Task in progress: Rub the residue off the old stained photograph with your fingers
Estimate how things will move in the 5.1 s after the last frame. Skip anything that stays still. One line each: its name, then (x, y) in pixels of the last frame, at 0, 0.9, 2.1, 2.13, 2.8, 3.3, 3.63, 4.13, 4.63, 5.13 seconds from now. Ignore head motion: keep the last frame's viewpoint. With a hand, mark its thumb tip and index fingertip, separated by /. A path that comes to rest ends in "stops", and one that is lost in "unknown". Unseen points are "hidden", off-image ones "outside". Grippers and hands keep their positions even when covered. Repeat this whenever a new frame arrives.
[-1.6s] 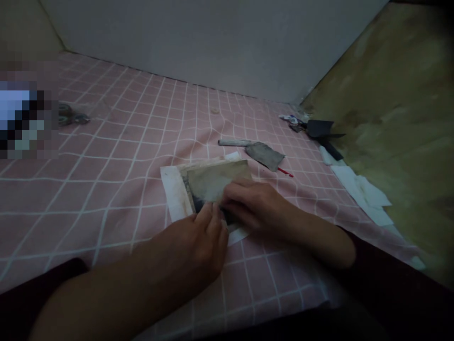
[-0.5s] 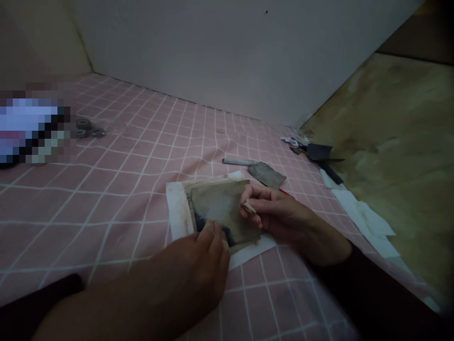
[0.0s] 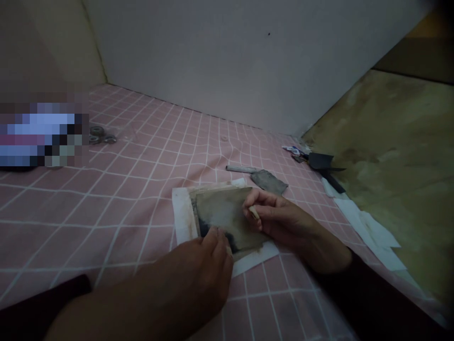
old stained photograph: (226, 216) (226, 216) (225, 212) (227, 212) (229, 222) (234, 217) (239, 187) (236, 166) (230, 159) (249, 193)
small beige rubbing wad: (254, 212) (251, 202) (242, 209) (242, 208) (242, 209) (266, 194) (281, 190) (261, 198) (255, 201) (257, 204)
left hand: (226, 270)/(231, 251) (222, 269)/(226, 254) (223, 250)/(228, 248) (221, 240)/(227, 236) (207, 203)/(211, 201) (211, 195)/(211, 200) (215, 183)/(211, 181) (208, 175)/(206, 155) unknown
right hand: (254, 212)/(250, 206) (250, 204)/(247, 198) (241, 209)/(241, 208) (241, 209)/(241, 208) (241, 210)/(241, 208) (266, 190)/(264, 189) (283, 187)/(279, 186) (263, 195)/(262, 197) (257, 198)/(258, 201) (256, 203)/(256, 204)

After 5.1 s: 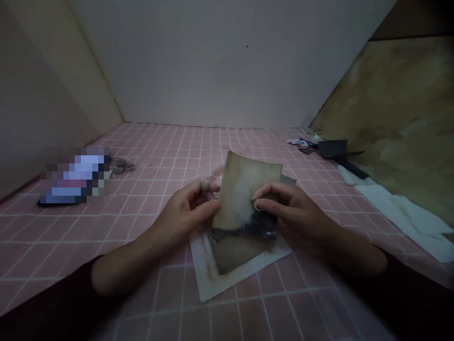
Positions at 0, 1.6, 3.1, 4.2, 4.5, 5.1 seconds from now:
old stained photograph: (247, 196) (240, 227) (227, 224) stops
small beige rubbing wad: (257, 205) (257, 208) (246, 214) hidden hidden hidden
left hand: (223, 202)/(221, 193) (223, 222)/(214, 220) (238, 268)/(234, 277) (247, 295)/(240, 266) (243, 297)/(241, 271) (232, 292)/(239, 269)
right hand: (255, 204)/(257, 206) (254, 206)/(258, 208) (245, 210)/(247, 214) (243, 223)/(241, 228) (234, 223)/(236, 232) (240, 200)/(243, 201)

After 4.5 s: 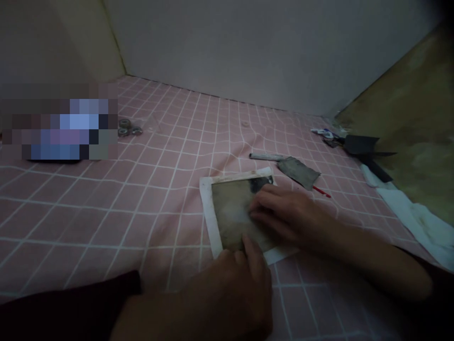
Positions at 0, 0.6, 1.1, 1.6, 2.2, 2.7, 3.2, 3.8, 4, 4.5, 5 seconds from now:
white backing paper: (209, 218) (209, 218) (209, 218) (209, 218) (212, 214) (212, 216) (209, 222) (206, 226) stops
left hand: (261, 284)/(257, 257) (252, 279)/(257, 256) (252, 283)/(260, 258) (251, 280)/(257, 267) (248, 279)/(248, 274) (260, 282)/(258, 257) (261, 294)/(256, 267) (267, 306)/(258, 272) (271, 311)/(253, 276) (275, 319)/(259, 268) (275, 313)/(260, 272)
right hand: (257, 209)/(258, 218) (265, 185)/(267, 187) (262, 186)/(262, 188) (263, 186)/(263, 189) (267, 191)/(267, 194) (268, 187)/(269, 191) (226, 220)/(235, 228) (230, 228)/(239, 237) (223, 229)/(233, 239) (222, 228)/(228, 236) (222, 219)/(229, 226)

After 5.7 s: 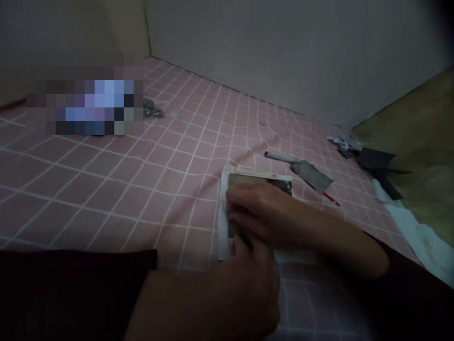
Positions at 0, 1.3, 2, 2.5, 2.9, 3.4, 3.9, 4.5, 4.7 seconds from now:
old stained photograph: (260, 205) (260, 205) (256, 210) (258, 209) (265, 214) (262, 208) stops
small beige rubbing wad: hidden hidden (252, 194) (259, 189) (261, 188) hidden hidden hidden hidden
left hand: (275, 300)/(266, 262) (274, 300)/(266, 266) (274, 294)/(268, 259) (254, 259)/(251, 261) (246, 208)/(247, 218) (239, 206)/(244, 212) (238, 198)/(240, 207) (237, 193)/(239, 205) (237, 194)/(239, 205)
right hand: (232, 205)/(242, 213) (235, 205)/(244, 211) (247, 192)/(251, 194) (256, 189)/(259, 191) (260, 185)/(263, 187) (262, 218)/(269, 223) (242, 225)/(242, 237) (238, 223)/(239, 235) (241, 219)/(240, 230)

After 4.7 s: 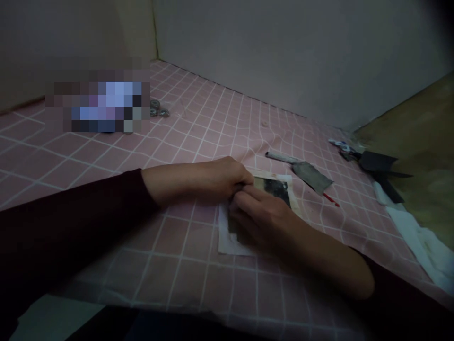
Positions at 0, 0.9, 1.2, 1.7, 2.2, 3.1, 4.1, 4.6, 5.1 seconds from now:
right hand: (241, 214)/(240, 224) (239, 219)/(240, 230) (238, 214)/(241, 225) (245, 213)/(249, 225) (249, 219)/(256, 229) (246, 227)/(250, 234) (245, 232)/(245, 241) (247, 233)/(250, 242) (244, 228)/(247, 236)

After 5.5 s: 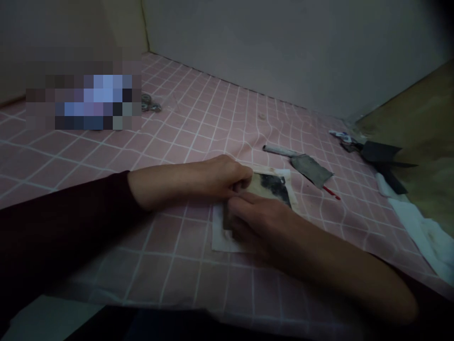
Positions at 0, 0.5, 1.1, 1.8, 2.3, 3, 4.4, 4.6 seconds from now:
old stained photograph: (257, 199) (256, 200) (256, 200) (254, 201) (255, 211) (255, 216) (255, 197) (256, 196)
small beige rubbing wad: hidden hidden hidden hidden (249, 194) (245, 203) hidden hidden
left hand: (232, 192)/(239, 194) (233, 192)/(239, 195) (231, 192)/(237, 194) (236, 193)/(237, 196) (243, 197)/(244, 198) (240, 194)/(251, 199) (235, 192)/(235, 195) (233, 192)/(236, 194)
right hand: (240, 224)/(237, 233) (237, 223)/(235, 234) (239, 222)/(237, 228) (232, 217)/(236, 224) (245, 191)/(247, 193) (247, 210)/(246, 200) (243, 221)/(248, 231) (241, 222)/(248, 233)

